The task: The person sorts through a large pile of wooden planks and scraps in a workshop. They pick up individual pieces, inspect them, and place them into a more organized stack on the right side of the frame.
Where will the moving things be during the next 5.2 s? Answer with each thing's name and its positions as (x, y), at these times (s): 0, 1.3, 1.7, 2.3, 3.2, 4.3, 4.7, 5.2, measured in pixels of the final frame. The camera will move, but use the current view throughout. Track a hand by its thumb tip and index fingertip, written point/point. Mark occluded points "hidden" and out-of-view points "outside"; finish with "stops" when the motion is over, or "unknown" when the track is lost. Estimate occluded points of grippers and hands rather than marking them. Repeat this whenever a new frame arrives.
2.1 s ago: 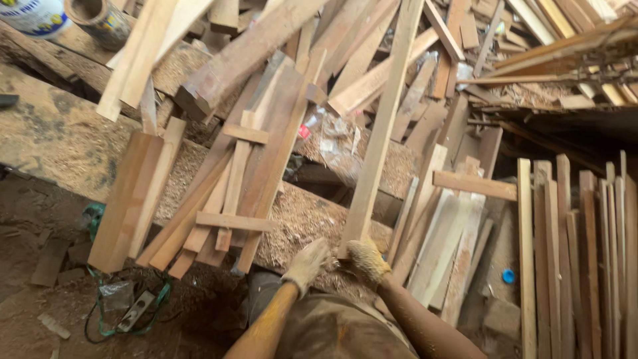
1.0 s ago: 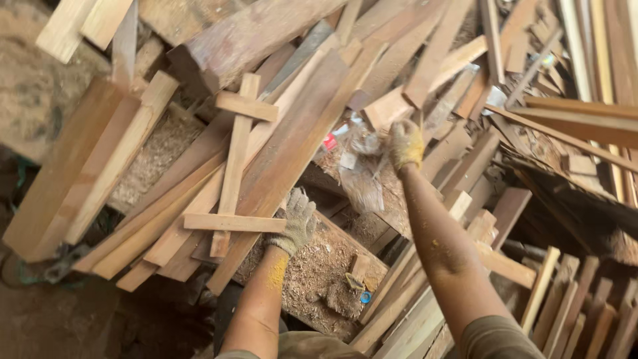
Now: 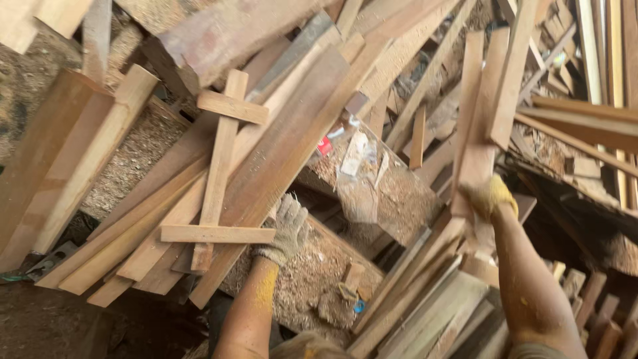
long pale wooden plank: (431, 72) hidden hidden hidden (453, 74) (529, 113) hidden hidden
long pinkish plank: (477, 125) (399, 168) (416, 137) (424, 70) stops
sawdust-covered rag: (336, 307) (336, 307) (336, 307) (336, 307) (336, 307) (325, 298) (324, 357) outside
left hand: (311, 223)/(306, 206) (316, 220)/(312, 211) (312, 219)/(312, 203) (310, 219)/(306, 207) (307, 217)/(306, 204) (288, 319)/(284, 294) outside/(322, 325) outside/(340, 354)
right hand: (456, 173)/(468, 179) (283, 298)/(287, 290) (331, 232)/(356, 225) (415, 158)/(426, 165) (416, 122)/(416, 135) (339, 294)/(337, 286) outside/(340, 352) outside

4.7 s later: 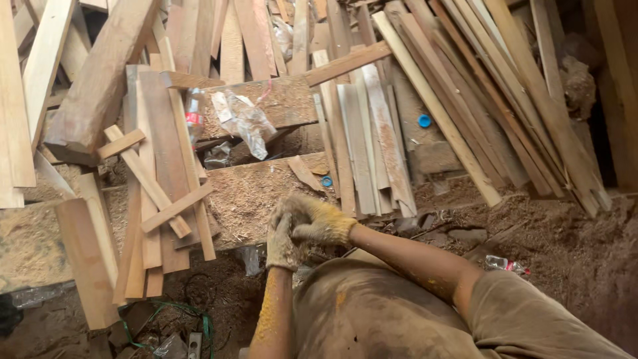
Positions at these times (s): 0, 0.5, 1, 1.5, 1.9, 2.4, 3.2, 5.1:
wooden jig with two crosspieces: (148, 182) (148, 182) (148, 182) (147, 174) (102, 226) (34, 244) (43, 217) (40, 213)
sawdust-covered rag: (297, 214) (439, 126) (436, 139) stops
crumpled clear plastic wrapper: (242, 120) (242, 120) (242, 120) (242, 120) (242, 120) (242, 120) (242, 120) (233, 18)
yellowish wooden slat: (189, 160) (189, 160) (189, 160) (178, 128) (188, 134) (154, 123) (158, 139) (158, 139)
left hand: (293, 213)/(284, 201) (341, 221)/(327, 211) (183, 238)/(173, 229) (175, 211)/(178, 207) (136, 275)/(132, 261) (82, 298)/(74, 298) (72, 277)/(54, 258) (158, 271)/(131, 246)
right hand: (299, 230)/(289, 198) (442, 131)/(448, 116) (284, 204)/(283, 206) (204, 234)/(210, 227) (216, 229)/(220, 225) (186, 220)/(201, 205) (301, 179)/(334, 164) (184, 14)/outside

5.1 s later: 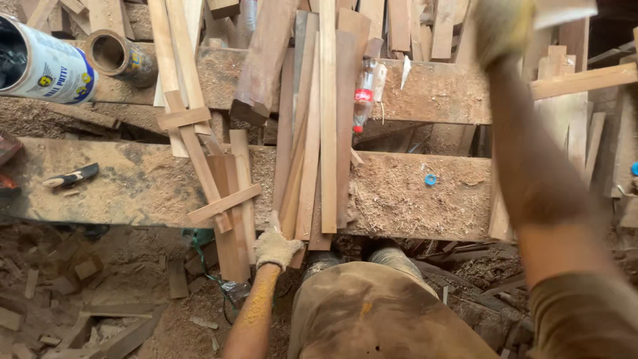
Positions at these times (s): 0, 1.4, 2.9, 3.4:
yellowish wooden slat: (328, 115) (391, 86) (577, 162) outside
long reddish-brown slat: hidden (374, 125) (504, 158) (504, 158)
flat pale pink plank: hidden hidden (340, 108) (348, 123)
left hand: (299, 245)/(271, 212) (363, 212)/(339, 187) (318, 193)/(303, 164) (346, 197)/(337, 186)
right hand: outside (364, 190)/(368, 182) (462, 213)/(480, 205) (466, 210)/(482, 202)

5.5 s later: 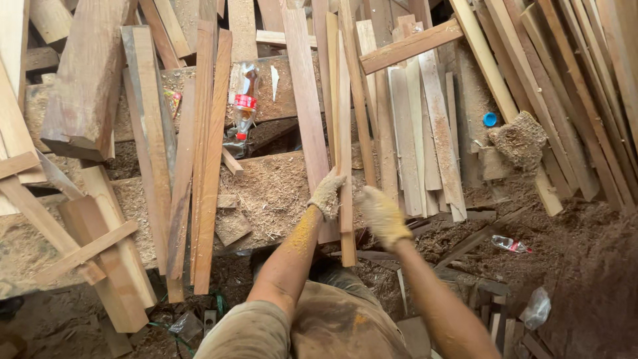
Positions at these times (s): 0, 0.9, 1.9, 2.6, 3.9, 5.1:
light peach wooden slat: (345, 130) (347, 101) (355, 103) (357, 119) (340, 105) hidden
orange-brown wooden slat: (212, 162) (212, 162) (203, 152) (286, 149) (347, 127) (347, 127)
narrow pinkish slat: (181, 179) (181, 179) (181, 179) (181, 179) (185, 158) (234, 133)
left hand: (348, 172)/(352, 164) (239, 203)/(234, 204) (227, 206)/(232, 196) (312, 188)/(310, 194) (221, 196)/(181, 195) (261, 204)/(263, 203)
right hand: (362, 200)/(369, 196) (350, 184)/(368, 175) (351, 182)/(377, 171) (356, 205)/(375, 197) (330, 203)/(351, 193) (223, 209)/(234, 199)

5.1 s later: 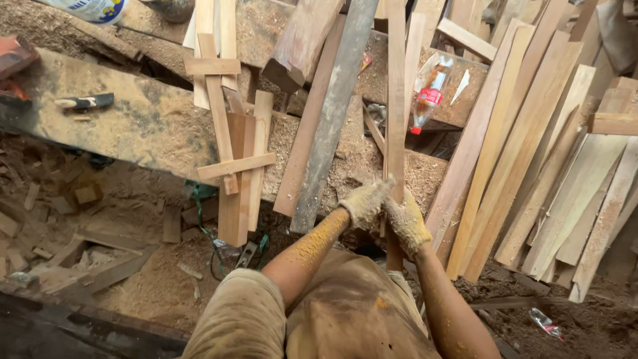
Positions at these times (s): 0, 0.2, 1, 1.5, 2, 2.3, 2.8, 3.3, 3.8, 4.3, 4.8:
weathered gray plank: (334, 115) (334, 115) (337, 122) (330, 126) (350, 130) (382, 128) (471, 167) (549, 194) (549, 194) (549, 194) (552, 199)
long tan wooden slat: (396, 125) (398, 135) (500, 167) (500, 167) (500, 167) (500, 167) (500, 167) hidden hidden hidden hidden
light brown plank: (309, 120) (309, 120) (309, 120) (341, 121) (383, 110) (422, 126) (487, 151) (527, 176) (546, 168) (546, 168) hidden
dark purplish-brown board: hidden hidden hidden (339, 142) (339, 142) (339, 142) (347, 128) (404, 158) (501, 203) (517, 187) (518, 188)
left hand: (388, 193)/(386, 192) (382, 189)/(374, 183) (325, 182)/(311, 167) (329, 185)/(332, 182) (346, 175)/(350, 181) (342, 175)/(362, 183) (315, 177)/(293, 142) (358, 194)/(355, 176) (461, 208)/(440, 188) (448, 198)/(438, 184) (478, 202)/(454, 178)
right hand: (382, 191)/(385, 183) (382, 202)/(391, 195) (417, 202)/(429, 199) (324, 213)/(333, 188) (355, 206)/(361, 190) (363, 205)/(377, 176) (427, 257)/(448, 233) (481, 246)/(499, 243) (492, 241)/(524, 237) (431, 231)/(475, 225) (482, 263)/(522, 254)

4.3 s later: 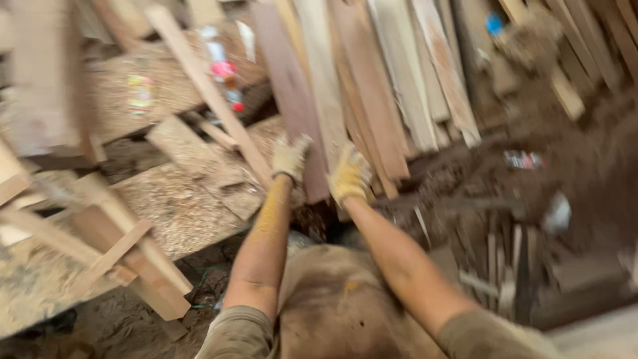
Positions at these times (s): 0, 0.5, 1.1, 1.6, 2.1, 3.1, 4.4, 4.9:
weathered gray plank: (321, 80) (348, 81) (334, 65) (323, 49) (328, 75) (341, 89) stops
dark purplish-brown board: (291, 100) (304, 98) (294, 98) (296, 74) (278, 106) (180, 111) (472, 2) hidden
short sawdust-covered board: (204, 168) (204, 168) (204, 168) (204, 168) (204, 168) (209, 166) (220, 180) (240, 213)
left hand: (310, 138)/(300, 132) (336, 121)/(311, 115) (338, 136)/(325, 137) (342, 126)/(325, 115) (326, 128)/(313, 128) (205, 148)/(178, 157) (187, 136)/(200, 132) (165, 204)/(174, 194)
right hand: (326, 173)/(354, 141) (376, 169)/(400, 135) (369, 153)/(392, 134) (355, 162)/(375, 141) (357, 166)/(379, 139) (277, 187)/(290, 174) (472, 152)/(479, 177) unknown

